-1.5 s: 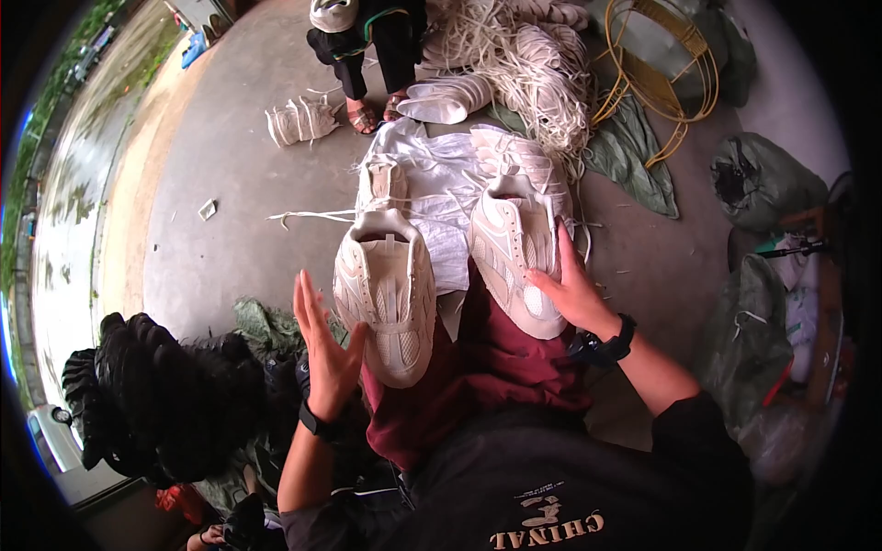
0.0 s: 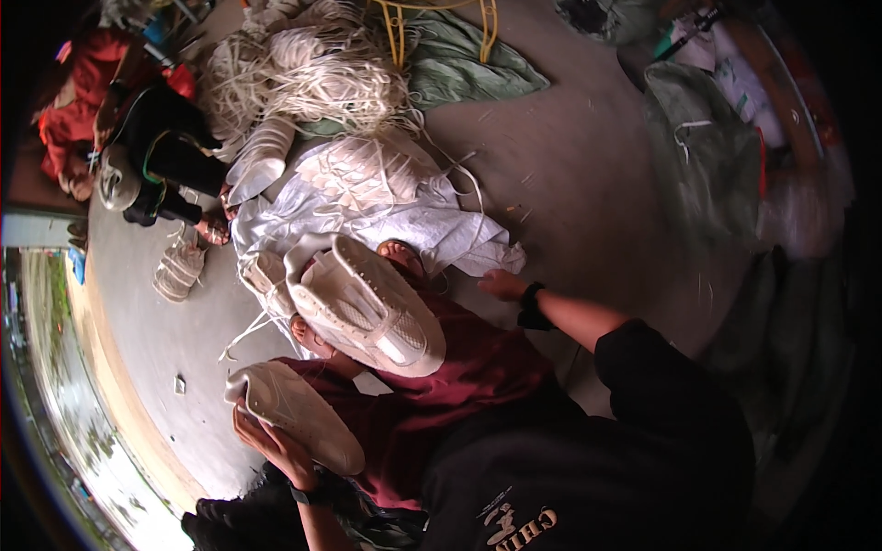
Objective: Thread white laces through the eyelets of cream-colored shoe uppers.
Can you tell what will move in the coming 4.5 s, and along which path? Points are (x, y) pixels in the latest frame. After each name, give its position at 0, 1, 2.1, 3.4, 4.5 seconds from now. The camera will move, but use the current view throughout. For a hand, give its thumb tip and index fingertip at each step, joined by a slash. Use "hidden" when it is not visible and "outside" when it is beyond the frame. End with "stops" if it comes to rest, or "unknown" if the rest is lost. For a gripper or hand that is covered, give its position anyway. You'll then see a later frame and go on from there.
cream shoe upper: (300, 417) (288, 365) (299, 364) stops
flat white shoelace: (469, 176) (465, 145) (715, 223) hidden outside
left hand: (265, 414)/(241, 401) (271, 275)/(256, 267) (285, 382)/(259, 361) unknown
right hand: (479, 281)/(486, 273) (455, 201)/(468, 199) (683, 248)/(668, 274) (741, 252)/(740, 261) (670, 246)/(664, 255)

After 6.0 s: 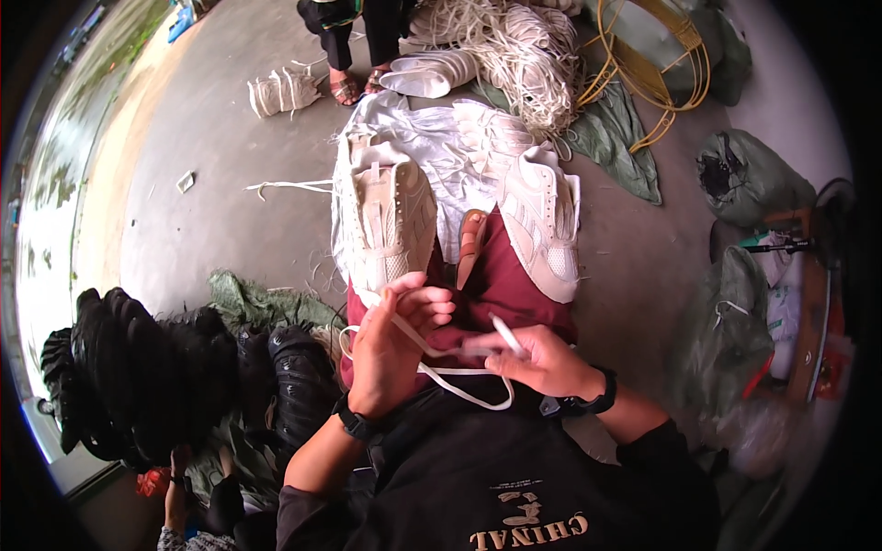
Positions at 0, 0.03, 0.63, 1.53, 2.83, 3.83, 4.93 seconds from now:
flat white shoelace: (448, 386) (444, 386) (348, 375) (380, 405) (374, 395) (367, 396) (331, 399)
left hand: (391, 287)/(428, 276) (392, 285)/(429, 274) (402, 316)/(454, 307) (341, 341)/(366, 343) (368, 338)/(388, 326) (331, 335)/(353, 321) (269, 326)/(284, 304)
right hand: (492, 367)/(478, 361) (491, 357)/(475, 348) (442, 369)/(437, 362) (430, 351)/(422, 335) (396, 343)/(393, 361) (379, 338)/(373, 340) (347, 367)/(350, 383)

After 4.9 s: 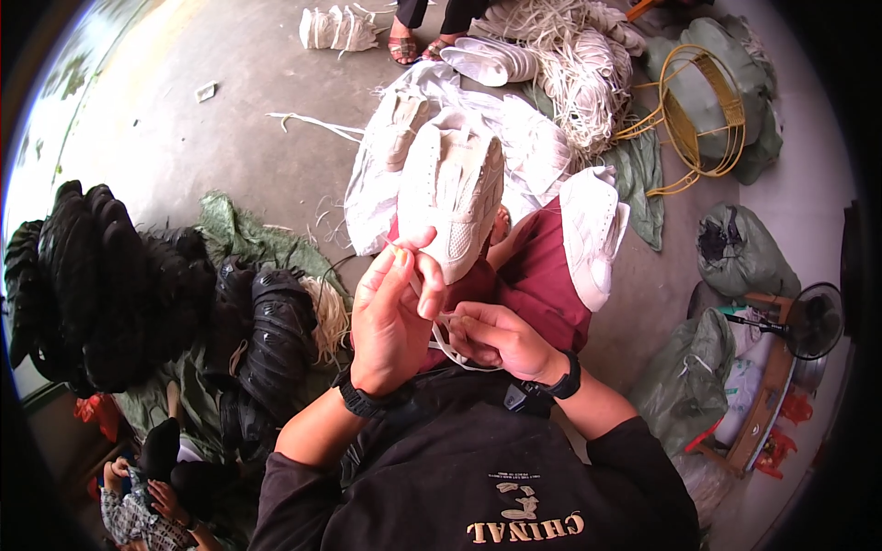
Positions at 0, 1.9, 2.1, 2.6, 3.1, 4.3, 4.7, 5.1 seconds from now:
cream shoe upper: (449, 196) (449, 196) (449, 196) (462, 198) stops
flat white shoelace: (458, 358) (499, 322) (510, 315) (508, 307) (508, 300) (505, 301) (508, 300) (512, 290)
left hand: (406, 251)/(434, 228) (487, 110)/(494, 108) (477, 103)/(490, 110) (490, 165)/(491, 179) (508, 172)/(483, 178) (509, 183)/(513, 171) (497, 175)/(506, 170) (513, 171)/(506, 159)
right hand: (466, 322)/(463, 342) (539, 192)/(536, 193) (557, 193)/(545, 195) (545, 188)/(540, 196) (538, 182)/(549, 196) (535, 187)/(549, 203) (533, 188)/(547, 205) (536, 180)/(551, 196)

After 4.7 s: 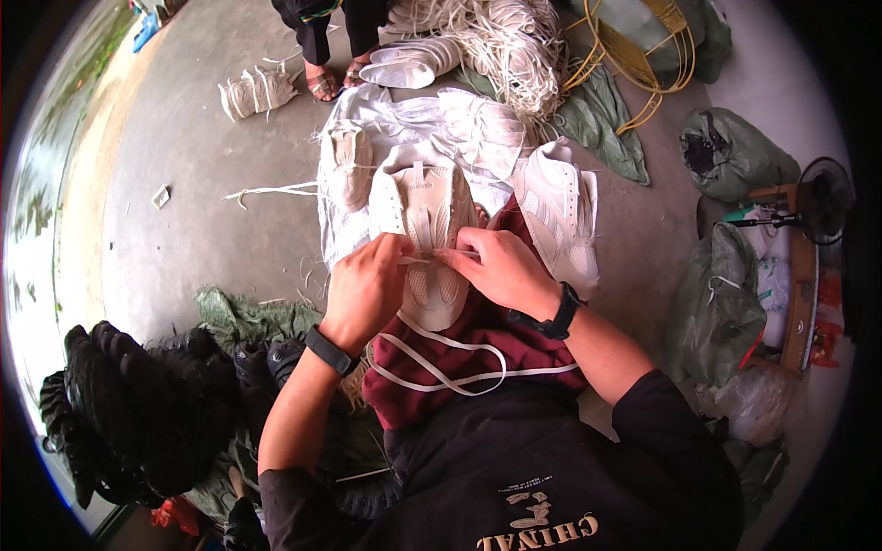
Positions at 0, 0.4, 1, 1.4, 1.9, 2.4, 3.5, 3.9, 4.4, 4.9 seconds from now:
cream shoe upper: (425, 241) (425, 229) (459, 177) (498, 147) (539, 149) (561, 137) (538, 174) (504, 215) (444, 230) (417, 241)
flat white shoelace: (452, 384) (452, 375) (511, 326) (554, 306) (598, 313) (622, 289) (615, 342) (571, 418) (512, 440) (484, 438)
left hand: (404, 258)/(410, 250) (420, 245)/(408, 235) (459, 208)/(443, 201) (482, 178)/(477, 177) (540, 182)/(524, 182) (559, 165)/(547, 161) (539, 216)/(532, 203) (503, 273)/(489, 259) (442, 292)/(424, 277) (389, 286)/(390, 286)
right hand: (450, 252)/(476, 258) (451, 241)/(477, 247) (488, 203)/(509, 205) (533, 176)/(544, 184) (578, 188)/(589, 187) (611, 165)/(611, 170) (602, 217)/(606, 215) (565, 274)/(576, 266) (500, 298)/(524, 286) (466, 301)/(493, 287)

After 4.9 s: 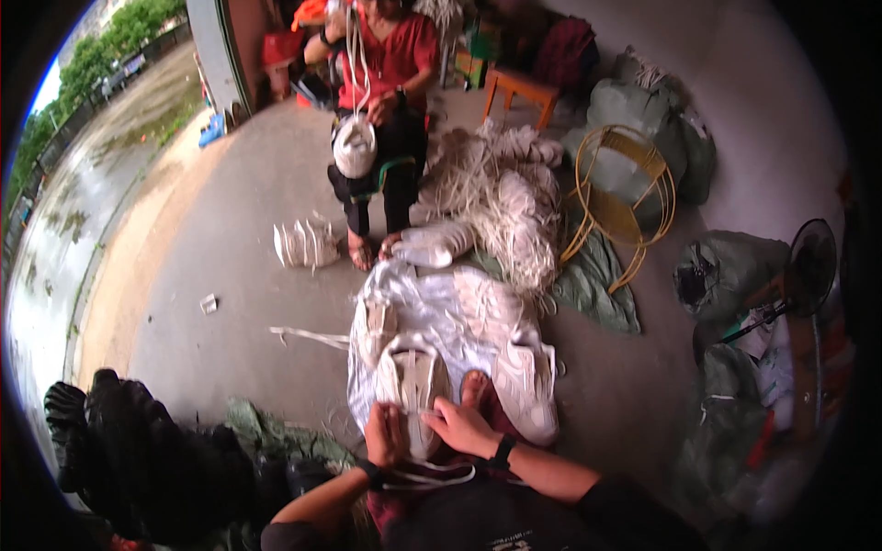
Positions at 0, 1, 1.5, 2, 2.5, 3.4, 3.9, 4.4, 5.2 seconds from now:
flat white shoelace: (434, 481) (420, 456) (388, 438) (304, 421) (286, 455) (293, 426) (296, 438) (304, 438) (335, 433)
left hand: (397, 406)/(397, 407) (383, 389)/(380, 390) (284, 382)/(284, 385) (179, 392)/(188, 397) (140, 396)/(142, 399) (127, 389)/(126, 386) (108, 386)/(109, 386) (86, 390)/(91, 389) (69, 396)/(76, 397)
right hand: (429, 415)/(444, 412) (421, 396)/(429, 397) (429, 394)/(434, 397) (433, 393)/(437, 399) (438, 398)/(443, 400) (439, 401)/(440, 405) (452, 398)/(447, 400) (453, 402)/(450, 403) (430, 392)/(435, 389)

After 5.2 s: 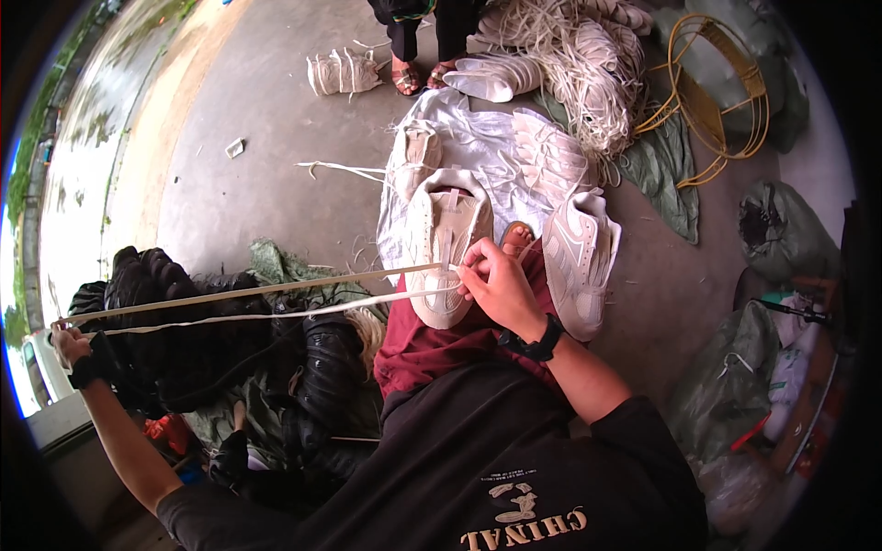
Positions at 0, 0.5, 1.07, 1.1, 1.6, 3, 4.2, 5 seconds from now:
cream shoe upper: (446, 245) (437, 250) (438, 254) (438, 253) (426, 263) (402, 301) (407, 297) (407, 292)
flat white shoelace: (331, 309) (327, 302) (308, 300) (310, 300) (266, 312) (221, 348) stops
left hand: (59, 318)/(65, 315) (55, 327)/(60, 329) (52, 334)/(57, 335) (54, 331)/(59, 330) (49, 343)/(52, 332) (55, 369)/(56, 369) stops
right hand: (464, 267)/(471, 262) (465, 246)/(465, 226) (430, 270)/(423, 267) (431, 270)/(425, 267) (408, 277)/(410, 274) (375, 319)/(374, 317) (376, 314)/(379, 313) (376, 316)/(381, 314)

